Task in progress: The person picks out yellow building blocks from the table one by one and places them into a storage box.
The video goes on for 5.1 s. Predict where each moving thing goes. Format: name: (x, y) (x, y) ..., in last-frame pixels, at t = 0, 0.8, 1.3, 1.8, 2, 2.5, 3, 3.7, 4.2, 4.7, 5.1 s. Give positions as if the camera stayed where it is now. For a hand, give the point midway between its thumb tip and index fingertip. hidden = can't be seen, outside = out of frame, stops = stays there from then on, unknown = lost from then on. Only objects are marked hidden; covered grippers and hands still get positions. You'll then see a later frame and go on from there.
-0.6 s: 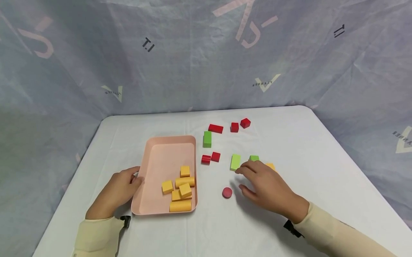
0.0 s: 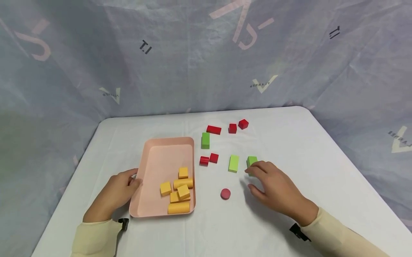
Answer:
long yellow rectangular block: (270, 175) (270, 175) (270, 175) (269, 177) (269, 176) (269, 176) (270, 171) (265, 166) (252, 166) (234, 168) (226, 171)
right hand: (249, 181) (262, 179) (266, 179) (268, 180) (269, 178) (271, 177) (273, 173) (267, 170) (256, 171) (239, 173) (230, 176)

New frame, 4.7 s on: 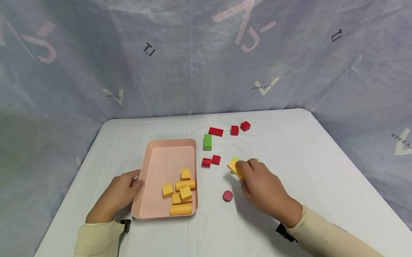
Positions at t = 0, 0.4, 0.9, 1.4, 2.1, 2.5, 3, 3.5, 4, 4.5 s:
long yellow rectangular block: (237, 168) (229, 172) (219, 173) (212, 176) (198, 178) (190, 180) (182, 181) (176, 185) (172, 189) (169, 190)
right hand: (241, 174) (233, 178) (222, 180) (214, 183) (201, 184) (195, 186) (189, 187) (184, 189) (180, 191) (177, 193)

